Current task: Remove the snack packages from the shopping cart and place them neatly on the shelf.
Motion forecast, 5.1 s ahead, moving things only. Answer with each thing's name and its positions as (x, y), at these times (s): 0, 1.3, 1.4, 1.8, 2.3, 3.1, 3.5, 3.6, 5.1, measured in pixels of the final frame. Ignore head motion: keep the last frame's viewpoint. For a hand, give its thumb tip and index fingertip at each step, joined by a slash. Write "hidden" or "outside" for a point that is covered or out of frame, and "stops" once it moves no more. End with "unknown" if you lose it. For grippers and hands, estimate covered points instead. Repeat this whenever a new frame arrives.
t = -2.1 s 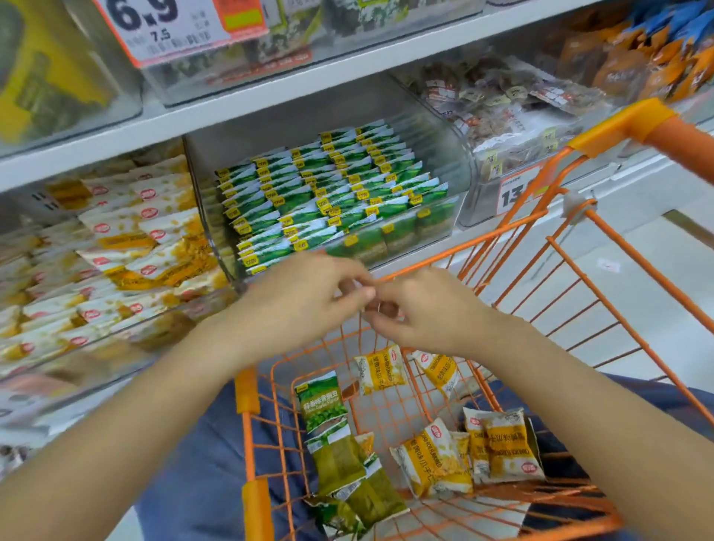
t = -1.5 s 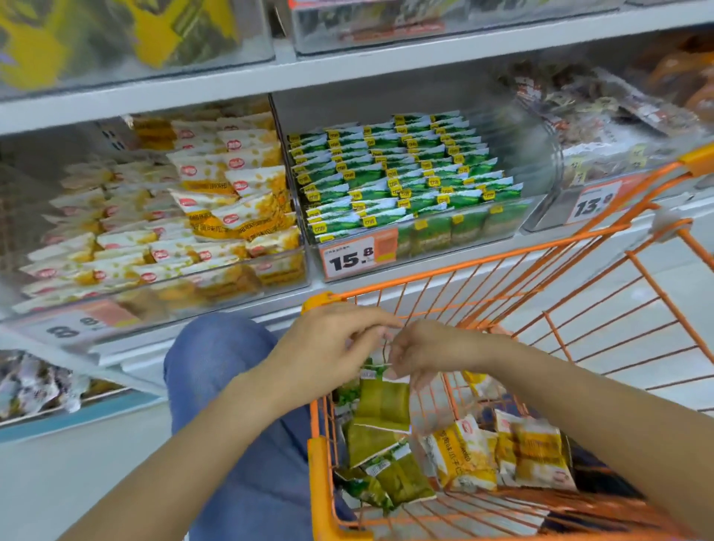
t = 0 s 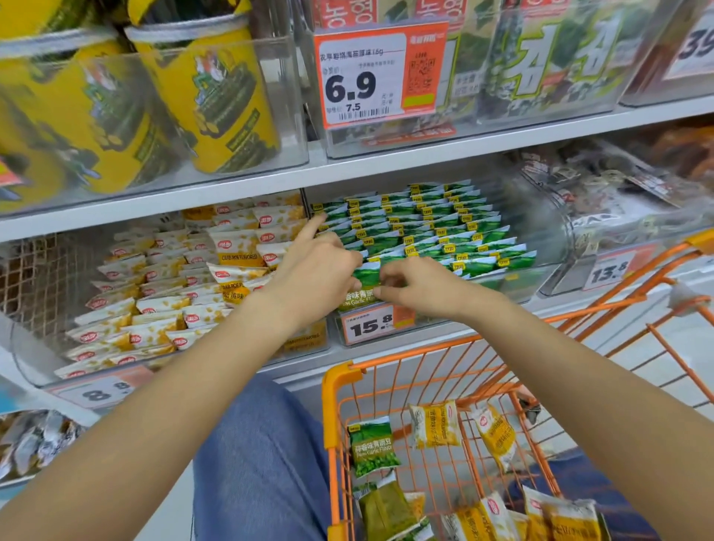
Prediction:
green pea snack packet: (411, 533) outside outside (449, 421) (416, 330) (352, 275) (360, 285) stops
green pea snack packet: (371, 446) (371, 446) (371, 446) (371, 446) (371, 446) (371, 446) (371, 446) (371, 446) (415, 338)
left hand: (361, 279)/(353, 262) (420, 422)/(407, 411) (418, 422)/(407, 411) (419, 439)/(463, 396) (417, 319)/(404, 330) (328, 296)/(324, 288) (343, 304)/(339, 284) (345, 305)/(339, 278) (414, 339)/(410, 336)

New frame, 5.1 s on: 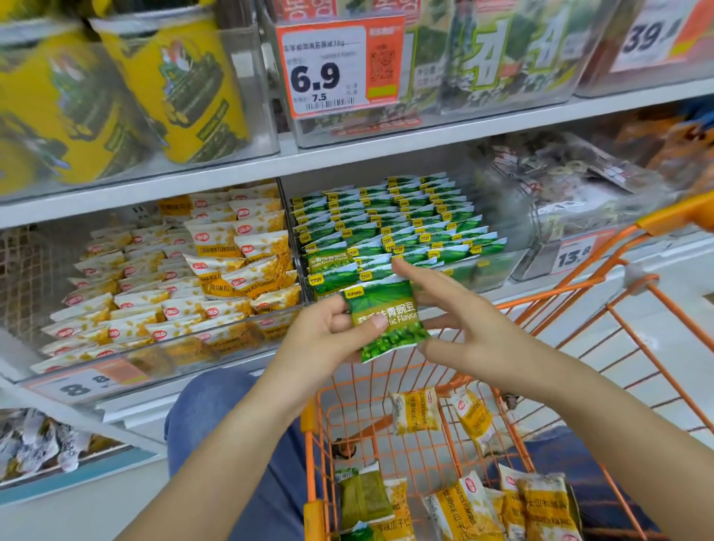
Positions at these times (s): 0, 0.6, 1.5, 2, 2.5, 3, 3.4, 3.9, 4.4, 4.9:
green pea snack packet: (385, 318) (405, 258) (340, 243) (336, 260) (331, 255) stops
green pea snack packet: (359, 535) (359, 535) (359, 535) (359, 535) (359, 535) (359, 535) (359, 535) (359, 535) (373, 506) (397, 360)
left hand: (385, 318)/(382, 317) (327, 250)/(312, 254) (341, 265)/(327, 270) (326, 253)/(326, 249) (322, 238)/(320, 237) (339, 272)/(324, 254) (348, 267)/(349, 265) (387, 415)/(369, 421) (392, 399)/(394, 404) (405, 354)/(393, 341)
right hand: (413, 342)/(387, 255) (407, 262)/(449, 261) (347, 246)/(369, 249) (356, 260)/(339, 256) (392, 244)/(375, 240) (368, 269)/(352, 246) (400, 269)/(379, 273) (398, 450)/(385, 447) (377, 485)/(379, 479) (410, 348)/(422, 350)

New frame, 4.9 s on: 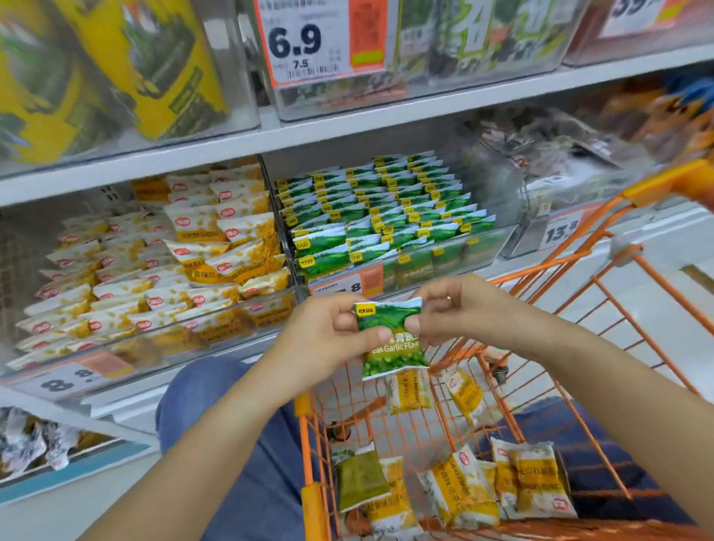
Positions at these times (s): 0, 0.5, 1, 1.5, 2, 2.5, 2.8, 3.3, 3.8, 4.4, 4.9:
green pea snack packet: (390, 337) (376, 197) (317, 228) stops
green pea snack packet: (360, 479) (360, 479) (360, 479) (360, 479) (358, 475) (381, 410) (391, 363) (381, 239) (310, 219) stops
left hand: (399, 332)/(386, 319) (318, 232)/(307, 219) (291, 238)/(290, 230) (324, 246)/(330, 245) (365, 366)/(373, 361) (364, 362)/(371, 362) (377, 338)/(376, 299) (337, 237)/(343, 227) (300, 238)/(290, 213) (346, 237)/(344, 222) (439, 427)/(426, 402)
right hand: (403, 326)/(415, 328) (379, 193)/(386, 180) (328, 220)/(311, 227) (370, 211)/(367, 236) (369, 484)/(353, 432) (388, 406)/(399, 411) (400, 354)/(401, 357) (392, 228)/(395, 229) (323, 214)/(316, 212) (370, 208)/(364, 215) (529, 455)/(531, 432)

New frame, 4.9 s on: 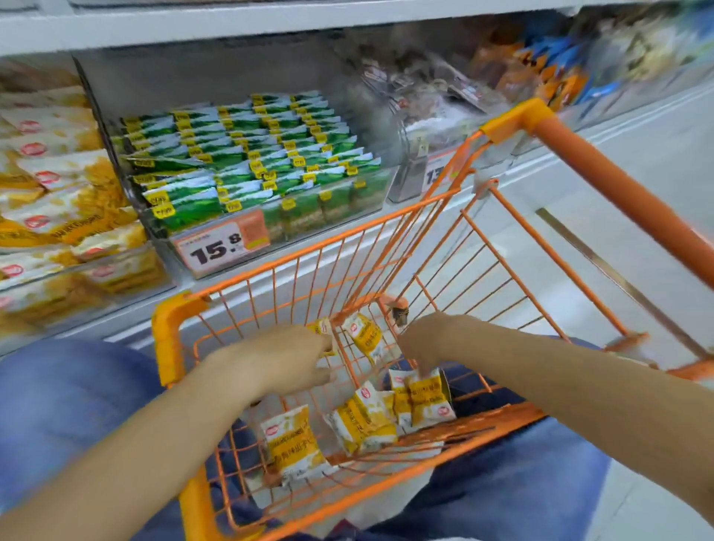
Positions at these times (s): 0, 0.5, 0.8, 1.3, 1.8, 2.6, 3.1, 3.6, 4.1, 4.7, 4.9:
yellow sunflower seed packet: (430, 398) (376, 343) (330, 272) (98, 243) outside outside outside outside stops
yellow sunflower seed packet: (360, 415) (360, 415) (360, 415) (360, 415) (360, 415) (360, 415) (360, 415) (360, 415) (356, 422) (236, 293) (69, 259)
left hand: (336, 369)/(325, 348) (338, 307)/(334, 293) (345, 276)/(337, 261) (109, 210)/(108, 221) outside outside outside (261, 314)/(279, 310) (306, 372)/(289, 358) (250, 310)/(247, 286) (89, 285)/(78, 257)
right hand: (419, 377)/(421, 358) (374, 331)/(383, 325) (341, 260)/(332, 252) (127, 206)/(191, 226) (11, 215)/(20, 202) (101, 214)/(122, 132) (108, 218)/(110, 141) (286, 274)/(274, 273) (363, 407)/(365, 385) (199, 261)/(206, 259) (87, 173)/(93, 185)

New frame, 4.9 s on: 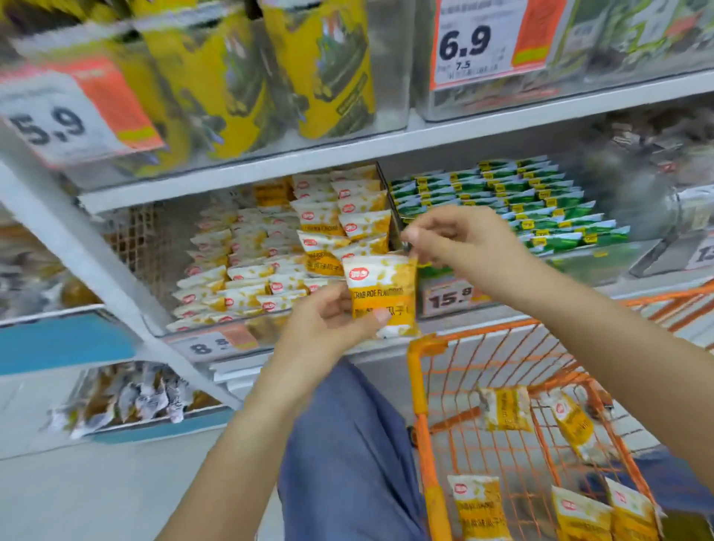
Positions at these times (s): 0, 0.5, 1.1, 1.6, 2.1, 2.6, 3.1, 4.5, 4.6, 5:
yellow sunflower seed packet: (382, 294) (256, 206) (266, 194) (266, 194) (266, 194) (266, 194) hidden hidden hidden hidden
yellow sunflower seed packet: (633, 512) (633, 512) (633, 512) (633, 512) (633, 512) (633, 512) (590, 487) (266, 203) stops
yellow sunflower seed packet: (364, 250) (364, 250) (364, 250) (364, 230) (364, 240) stops
left hand: (392, 317)/(383, 293) (263, 217)/(256, 217) (273, 216)/(276, 201) (314, 230)/(303, 217) (314, 228)/(291, 214) (532, 414)/(517, 391) (516, 427)/(502, 403) (262, 204)/(248, 201) (265, 206)/(248, 204) (288, 211)/(293, 208)
right hand: (405, 234)/(402, 242) (382, 253)/(397, 211) (362, 265)/(365, 221) (365, 203)/(370, 195) (364, 220)/(365, 201) (543, 418)/(544, 415) (583, 456)/(584, 462) (379, 265)/(380, 211) (378, 264)/(378, 212) (420, 260)/(414, 221)

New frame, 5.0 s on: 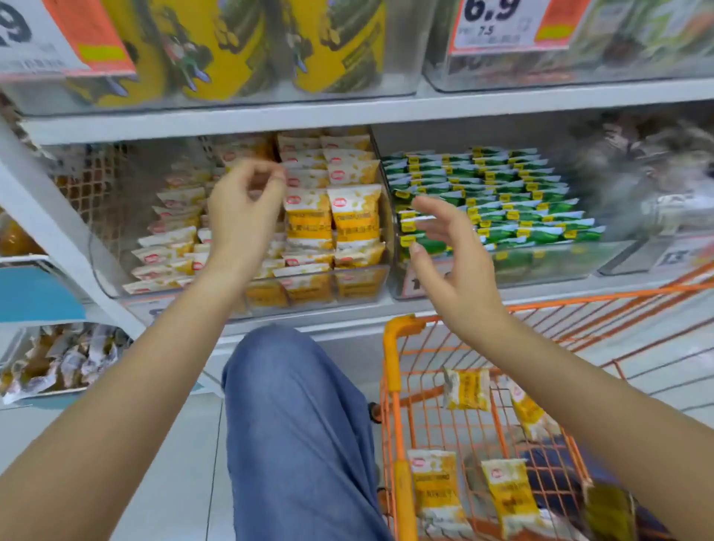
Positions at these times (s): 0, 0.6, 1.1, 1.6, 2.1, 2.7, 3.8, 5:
yellow sunflower seed packet: (511, 494) (520, 509) (504, 342) (296, 222) (246, 178) (255, 166) stops
yellow sunflower seed packet: (529, 409) (529, 409) (529, 409) (529, 409) (529, 409) (529, 409) (529, 438) (232, 194)
left hand: (280, 175)/(285, 173) (506, 363)/(514, 367) (491, 316)/(478, 295) (302, 220)/(300, 233) (250, 179)/(232, 184) (278, 183)/(278, 168) (458, 391)/(463, 373) (246, 202)/(213, 194)
right hand: (416, 241)/(415, 200) (512, 477)/(514, 467) (499, 321)/(507, 316) (386, 215)/(383, 201) (370, 263)/(378, 215) (441, 316)/(421, 295) (516, 440)/(515, 421) (376, 262)/(384, 227)

